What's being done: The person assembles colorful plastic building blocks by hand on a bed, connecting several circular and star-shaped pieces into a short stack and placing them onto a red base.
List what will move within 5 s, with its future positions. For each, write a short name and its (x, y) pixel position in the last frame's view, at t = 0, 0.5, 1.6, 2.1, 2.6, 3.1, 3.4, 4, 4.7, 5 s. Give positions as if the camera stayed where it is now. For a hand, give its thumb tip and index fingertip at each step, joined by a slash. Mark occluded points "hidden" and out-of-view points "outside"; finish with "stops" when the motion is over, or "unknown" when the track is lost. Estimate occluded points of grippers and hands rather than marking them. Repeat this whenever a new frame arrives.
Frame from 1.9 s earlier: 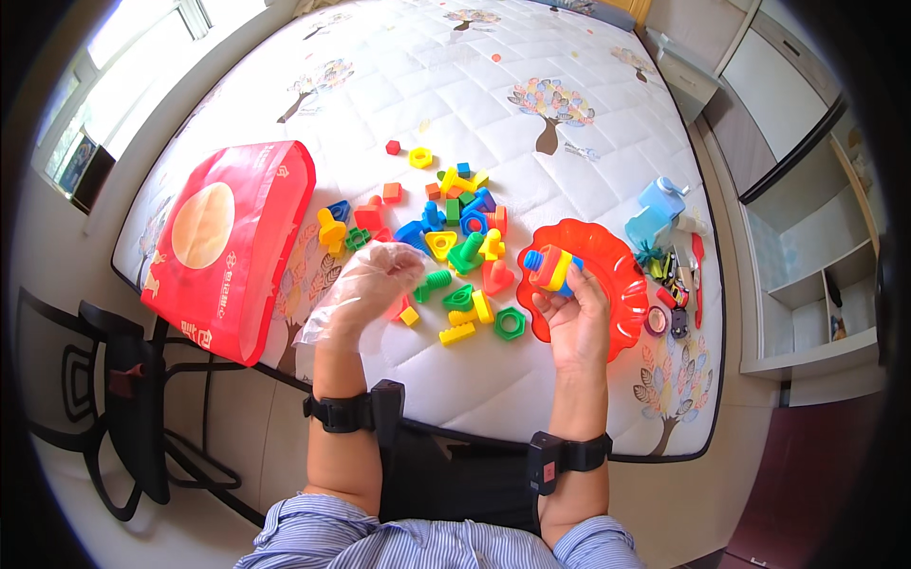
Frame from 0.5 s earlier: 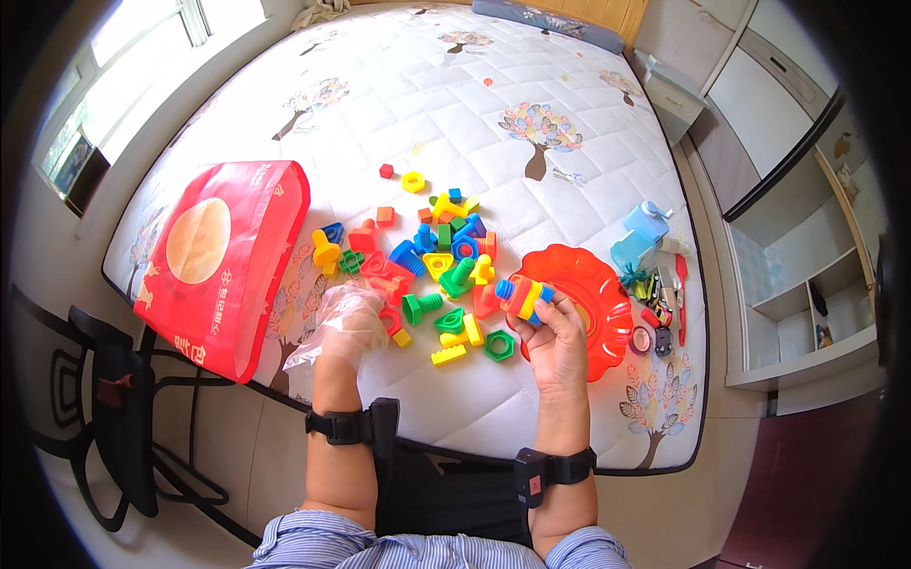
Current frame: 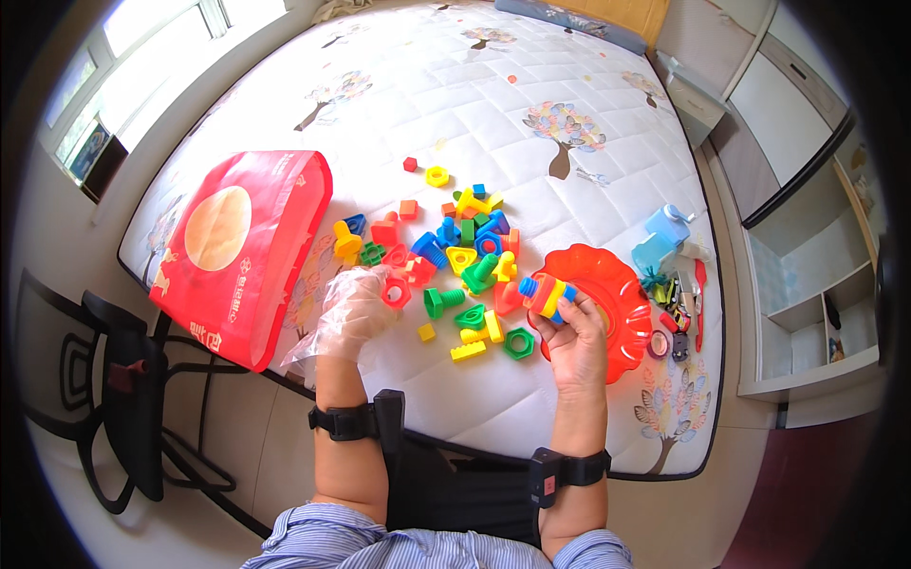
blue toy bolt with yellow and red nuts: (548, 296) (545, 300) (548, 294) (543, 297) (528, 300) stops
green hexagonal toy nut: (520, 343) (520, 343) (509, 345) (500, 280) (505, 291) (508, 298) (510, 295) (509, 292) (511, 300) (508, 306)
red round toy nut: (396, 292) (383, 273) stops
left hand: (399, 322)/(389, 302) (373, 273)/(363, 259) (482, 348)/(492, 339) (465, 303)/(474, 280) (490, 331)/(492, 276) (496, 343)/(498, 290) (487, 318)/(487, 277) (485, 328)/(489, 279) (496, 338)/(498, 286) (491, 342)/(494, 289)
right hand: (551, 308)/(552, 296) (546, 312)/(547, 299) (553, 305)/(555, 294) (545, 309)/(546, 293) (519, 319)/(534, 293) (518, 326)/(533, 295) (522, 320)/(533, 293) (518, 320)/(528, 293) stops

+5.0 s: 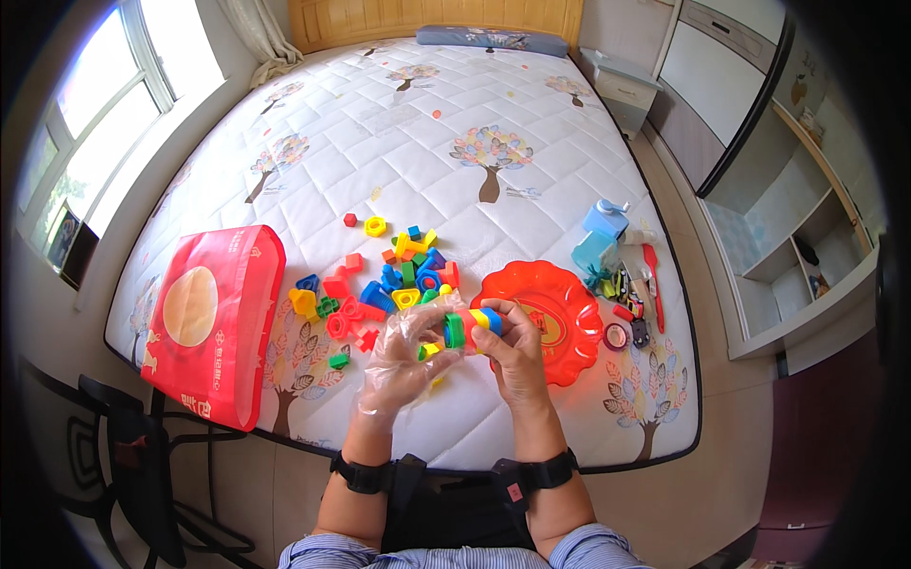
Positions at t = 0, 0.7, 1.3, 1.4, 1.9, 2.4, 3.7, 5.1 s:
blue toy bolt with yellow and red nuts: (480, 326) (472, 323) (467, 329) (471, 331) (498, 332) (504, 327) (547, 327) (541, 320)
green hexagonal toy nut: (454, 331) (446, 323) (463, 311) (466, 313) (513, 316) (526, 320) (560, 320) (548, 311)
green toy bolt: (396, 340) (396, 340) (396, 340) (396, 340) (396, 340) (396, 340) (396, 340) (394, 321)
left hand: (449, 369)/(441, 319) (446, 361)/(434, 313) (451, 364)/(429, 297) (456, 366)/(440, 298) (485, 371)/(464, 304) (486, 372)/(461, 296) (390, 323)/(348, 286) (378, 330)/(374, 317)
right hand: (461, 343)/(471, 316) (449, 357)/(467, 313) (447, 364)/(459, 326) (452, 362)/(461, 325) (483, 360)/(485, 321) (495, 354)/(502, 310) (528, 334)/(548, 313) (430, 348)/(423, 348)

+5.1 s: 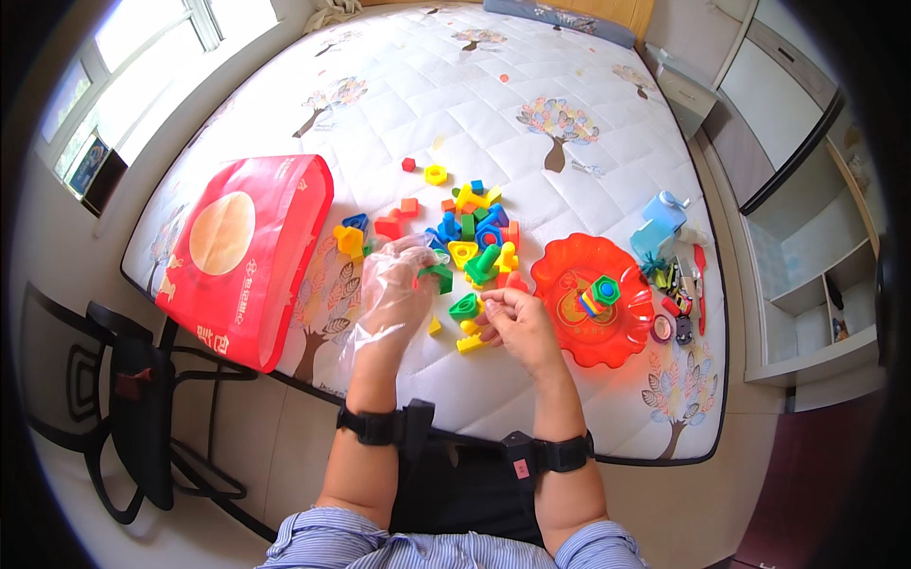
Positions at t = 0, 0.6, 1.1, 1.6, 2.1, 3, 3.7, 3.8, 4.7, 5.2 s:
green toy bolt: (438, 277) (533, 276) (549, 273) (537, 275) (528, 275) (511, 287) (512, 283) (514, 284) stops
red round toy nut: (375, 273) (375, 273) (375, 273) (383, 273) (411, 274) (482, 278) stops
left hand: (419, 285)/(417, 270) (510, 323)/(516, 301) (342, 275)/(336, 263) (366, 283)/(362, 276) (354, 262)/(353, 261) (459, 284)/(466, 270) (463, 313)/(462, 271) (461, 317)/(462, 273) (475, 319)/(466, 248) (469, 305)/(459, 262)
right hand: (472, 311)/(463, 310) (544, 282)/(523, 280) (559, 276)/(542, 272) (546, 286)/(537, 275) (532, 290)/(525, 275) (511, 297)/(504, 284) (493, 311)/(502, 281) (494, 311)/(503, 280) (519, 290)/(500, 289) (514, 295)/(504, 286)

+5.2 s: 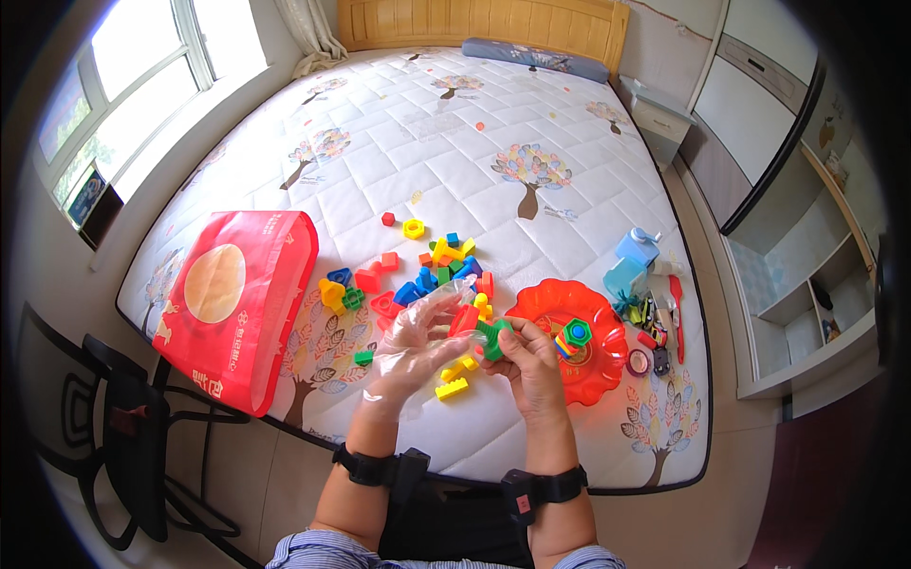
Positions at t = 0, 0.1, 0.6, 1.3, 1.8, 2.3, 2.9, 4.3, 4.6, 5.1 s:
red round toy nut: (463, 323) (464, 324) (456, 319) (453, 336) (467, 339) (463, 331) (460, 331) (461, 325) (470, 341) (476, 330)
left hand: (449, 353)/(439, 312) (451, 356)/(437, 311) (441, 349)/(436, 322) (447, 370)/(448, 327) (458, 372)/(458, 334) (458, 337)/(462, 326) (436, 334)/(445, 319) (451, 355)/(452, 321) (459, 372)/(462, 323) (475, 351)/(472, 326)
right hand: (491, 341)/(482, 332) (493, 340)/(483, 332) (474, 346)/(475, 334) (475, 353)/(473, 341) (492, 343)/(487, 341) (486, 349)/(491, 333) (472, 355)/(485, 337) (474, 349)/(479, 332) (494, 340)/(486, 344) (488, 358)/(493, 337)

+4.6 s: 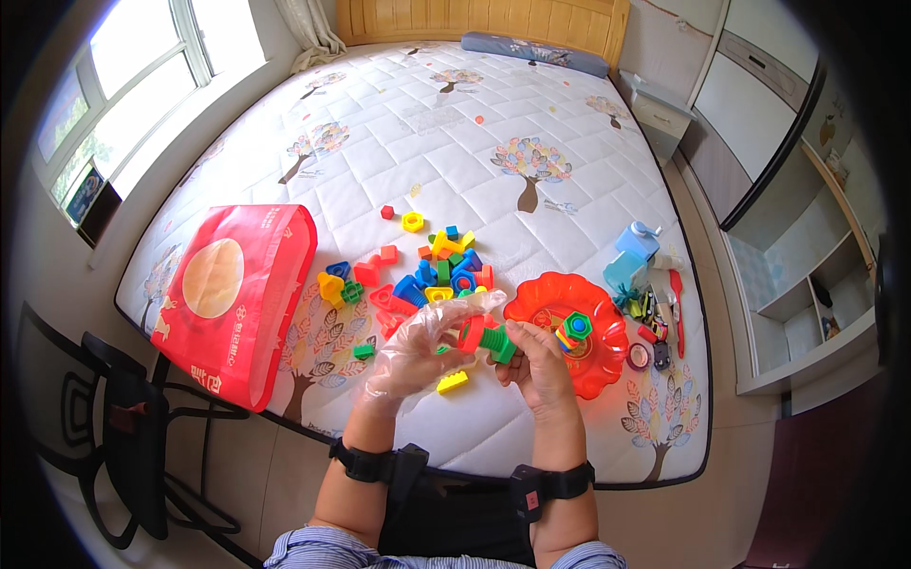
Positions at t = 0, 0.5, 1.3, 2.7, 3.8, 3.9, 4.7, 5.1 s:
green toy bolt: (497, 343) (504, 330) (517, 328) (524, 319) (544, 326) (537, 325) (521, 340) (518, 322)
red round toy nut: (471, 334) (472, 324) (479, 323) (414, 331) (425, 340) stops
yellow hexagonal toy nut: (413, 222) (413, 222) (413, 222) (413, 222) (413, 222) (413, 222) (390, 242) (478, 287)
left hand: (460, 365)/(463, 316) (476, 344)/(473, 320) (484, 347)/(490, 320) (403, 333)/(406, 327) (386, 282)/(392, 267) (371, 262)/(377, 249) (378, 261)/(382, 250) (419, 290)/(428, 276)
right hand: (495, 334)/(487, 338) (489, 351)/(494, 330) (510, 338)/(510, 325) (526, 323)/(526, 315) (545, 327)/(544, 319) (540, 331)/(539, 323) (534, 347)/(524, 335) (524, 329)/(514, 321)

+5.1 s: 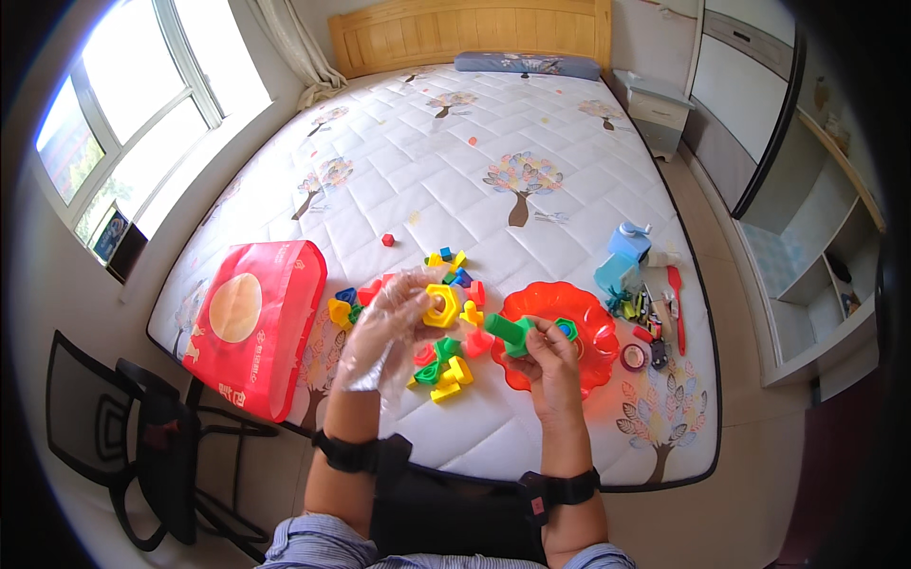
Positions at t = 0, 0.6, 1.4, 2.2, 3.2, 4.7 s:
green toy bolt: (510, 333) (498, 342) (493, 349) (487, 355) (495, 360) (507, 346)
yellow hexagonal toy nut: (440, 304) (461, 326) (456, 347) (458, 352) (465, 359) (462, 345)
left hand: (407, 311)/(417, 297) (444, 356)/(447, 328) (446, 376)/(446, 332) (448, 387)/(444, 333) (466, 396)/(453, 337) (476, 365)/(475, 335)
right hand: (515, 339)/(507, 333) (498, 353)/(501, 339) (481, 375)/(493, 341) (475, 382)/(488, 351) (485, 363)/(490, 357) (500, 374)/(507, 343)

